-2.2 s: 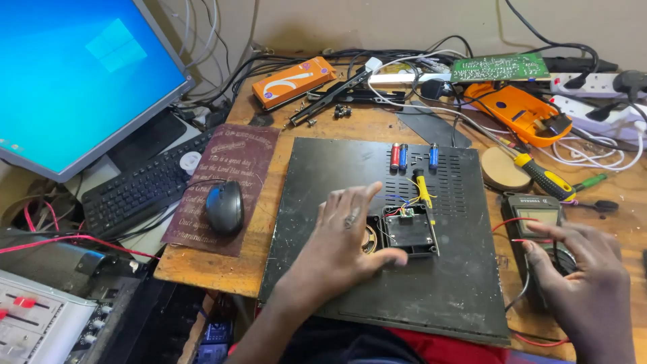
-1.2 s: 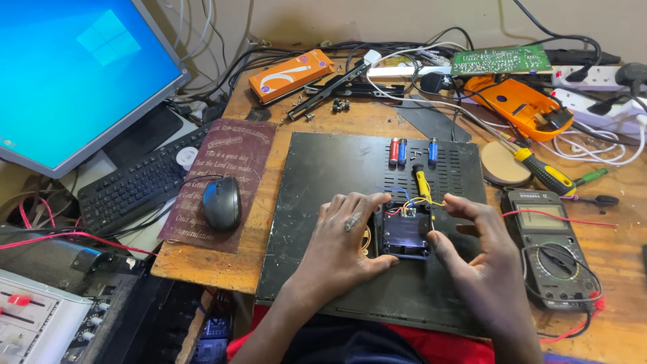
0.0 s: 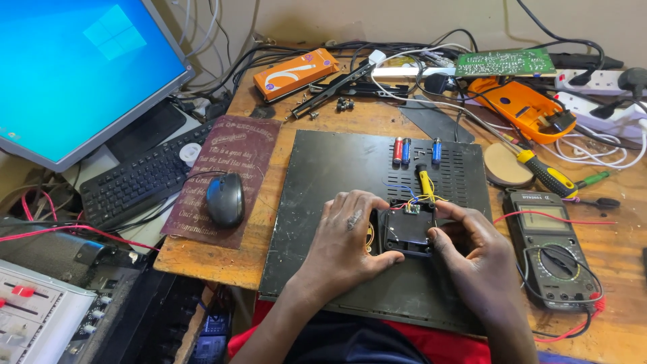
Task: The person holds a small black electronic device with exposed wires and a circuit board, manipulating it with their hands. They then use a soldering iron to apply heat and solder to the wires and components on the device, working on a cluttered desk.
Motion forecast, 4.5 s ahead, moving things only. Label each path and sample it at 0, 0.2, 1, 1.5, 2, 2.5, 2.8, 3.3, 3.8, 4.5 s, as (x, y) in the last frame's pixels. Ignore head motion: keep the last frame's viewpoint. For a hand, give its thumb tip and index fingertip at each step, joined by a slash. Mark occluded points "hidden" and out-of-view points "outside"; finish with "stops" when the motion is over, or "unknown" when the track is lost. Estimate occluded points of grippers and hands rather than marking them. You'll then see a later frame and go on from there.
black battery holder with circuit board and wires: (408, 230) (408, 229) (407, 228) (404, 228) (400, 239) (405, 243) (403, 241) (422, 237) (432, 240) (416, 248)
square black speaker housing: (371, 236) (371, 236) (366, 236) (339, 217) (338, 204) stops
left hand: (400, 258)/(386, 212) (399, 258)/(387, 215) (397, 284)/(380, 188) (342, 252)/(334, 173) (376, 248)/(366, 213) (394, 278)/(396, 207) (364, 249)/(403, 197) (429, 229)/(411, 228) (425, 226)/(412, 229) (423, 284)/(413, 208)
right hand: (434, 233)/(434, 205) (433, 234)/(433, 205) (433, 237)/(437, 201) (410, 263)/(433, 184) (385, 280)/(432, 197) (456, 243)/(456, 216) (445, 246)/(440, 226) (433, 245)/(433, 220) stops

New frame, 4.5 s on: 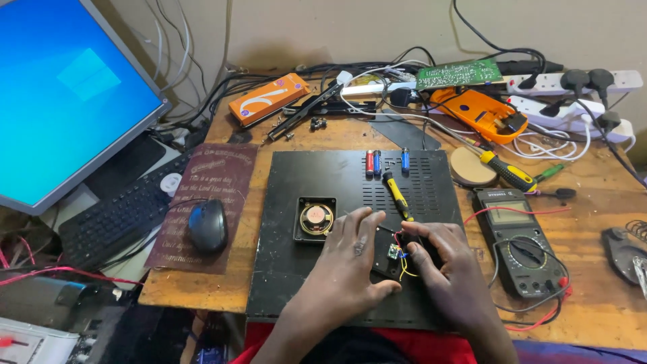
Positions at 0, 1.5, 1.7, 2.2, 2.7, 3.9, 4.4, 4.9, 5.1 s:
black battery holder with circuit board and wires: (390, 254) (394, 229) (395, 231) (395, 232) (397, 235) (411, 240) stops
left hand: (401, 288)/(384, 216) (374, 215)/(406, 212) (374, 216)/(406, 211) (375, 214)/(407, 211) (430, 267)/(386, 211) (402, 217)/(399, 208) (397, 213)/(393, 208) (395, 214)/(395, 202) (392, 212)/(394, 201)
right hand: (411, 248)/(403, 226) (422, 238)/(423, 218) (422, 240)/(422, 218) (420, 241)/(421, 220) (449, 243)/(418, 216) (441, 245)/(419, 213) (437, 246)/(420, 214) (436, 246)/(420, 213) (428, 248)/(421, 212)

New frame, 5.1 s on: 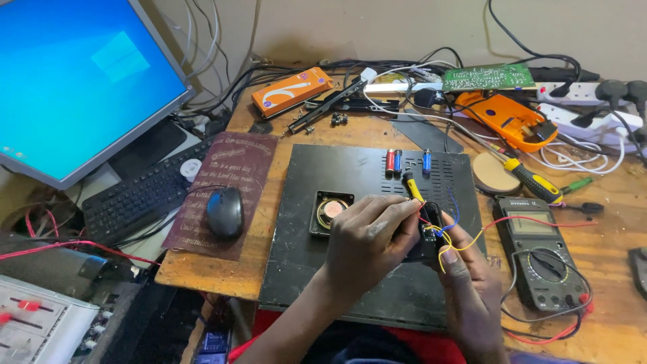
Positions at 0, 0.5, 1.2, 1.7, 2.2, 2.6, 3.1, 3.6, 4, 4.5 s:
black battery holder with circuit board and wires: (428, 238) (425, 242) (425, 242) (429, 247) (439, 252) (447, 253) (451, 254) (447, 244) (441, 229) (469, 226)
left hand: (414, 212)/(418, 201) (410, 215)/(414, 213) (417, 215)/(421, 205) (425, 220)/(427, 210) (441, 238)/(441, 211) (442, 228)/(443, 208) (438, 224)/(446, 210) (434, 229)/(440, 203) (422, 226)/(414, 212) (403, 225)/(430, 208)
right hand: (448, 251)/(441, 215) (446, 249)/(440, 215) (460, 252)/(447, 215) (461, 258)/(451, 219) (488, 259)/(457, 224) (503, 258)/(467, 224) (511, 263)/(470, 232) (494, 278)/(487, 220) (435, 279)/(459, 245) (432, 269)/(453, 250)

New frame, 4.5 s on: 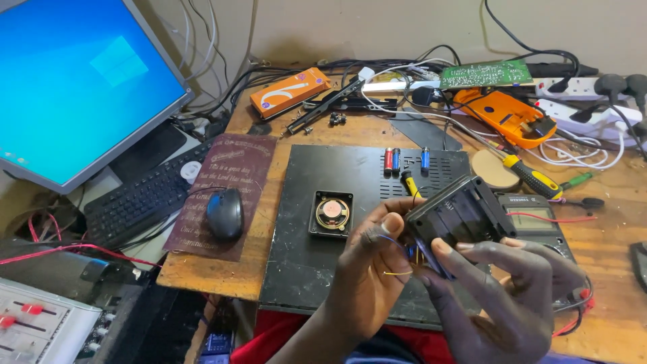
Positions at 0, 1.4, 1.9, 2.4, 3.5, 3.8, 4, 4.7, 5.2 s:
black battery holder with circuit board and wires: (460, 222) (459, 227) (459, 228) (456, 227) (407, 242) (403, 239) (399, 237) (384, 209) (382, 201)
large yellow and black screwdriver: (513, 163) (513, 163) (513, 163) (513, 163) (513, 163) (534, 175) (546, 182) (415, 208) (396, 207)
left hand: (394, 222)/(422, 206) (407, 224)/(424, 207) (408, 225)/(421, 211) (408, 228)/(418, 208) (406, 220)/(412, 207) (409, 221)/(408, 213) (408, 219)/(410, 207) (376, 192)/(381, 170) (370, 184)/(374, 161)
right hand: (424, 266)/(444, 246) (423, 263)/(515, 210) (423, 262)/(514, 210) (424, 267)/(515, 211) (527, 155)/(532, 147) (480, 139)/(481, 136) (464, 136)/(474, 127) (413, 225)/(407, 190) (399, 216)/(398, 209)

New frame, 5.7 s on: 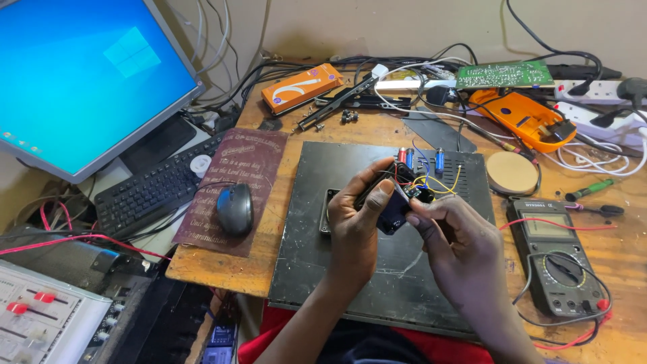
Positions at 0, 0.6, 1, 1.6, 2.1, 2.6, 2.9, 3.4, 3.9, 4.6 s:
black battery holder with circuit board and wires: (399, 200) (402, 199) (404, 198) (407, 200) stops
left hand: (387, 185)/(393, 163) (390, 185)/(394, 157) (393, 188)/(396, 158) (399, 187)/(400, 158) (399, 189)/(399, 157) (406, 193)/(404, 159) stops
right hand: (414, 217)/(412, 212) (419, 218)/(419, 214) (421, 218)/(425, 215) (422, 217)/(425, 217) (427, 220)/(432, 215) (431, 221)/(435, 216) (431, 218)/(435, 213) (431, 216)/(434, 212) (432, 215)/(444, 216) (431, 215)/(441, 214)

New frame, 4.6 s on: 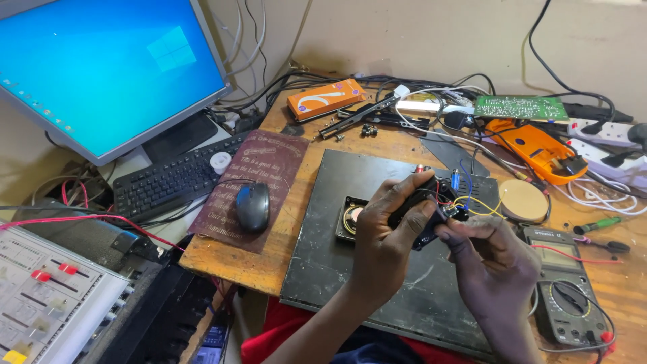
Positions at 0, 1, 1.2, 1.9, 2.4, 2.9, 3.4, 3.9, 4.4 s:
black battery holder with circuit board and wires: (433, 210) (434, 214) (433, 213) (434, 215) (436, 215) (438, 213) (423, 209) (418, 199) (412, 190)
large yellow and black screwdriver: (445, 217) (449, 222) (447, 221) (449, 222) (452, 224) (503, 268) (512, 261) (505, 276) (585, 249)
left hand: (429, 205)/(431, 175) (435, 209)/(436, 179) (432, 209)/(435, 179) (435, 213)/(436, 181) (434, 216)/(439, 182) (426, 205)/(429, 172) (405, 187)/(406, 179) (411, 207)/(409, 172) (380, 180)/(423, 179)
right hand: (448, 229)/(457, 228) (452, 234)/(461, 237) (448, 234)/(457, 238) (451, 236)/(459, 237) (453, 237)/(457, 239) (516, 226)/(524, 202) (538, 228)/(528, 178) (495, 229)/(512, 189) (499, 212)/(486, 202)

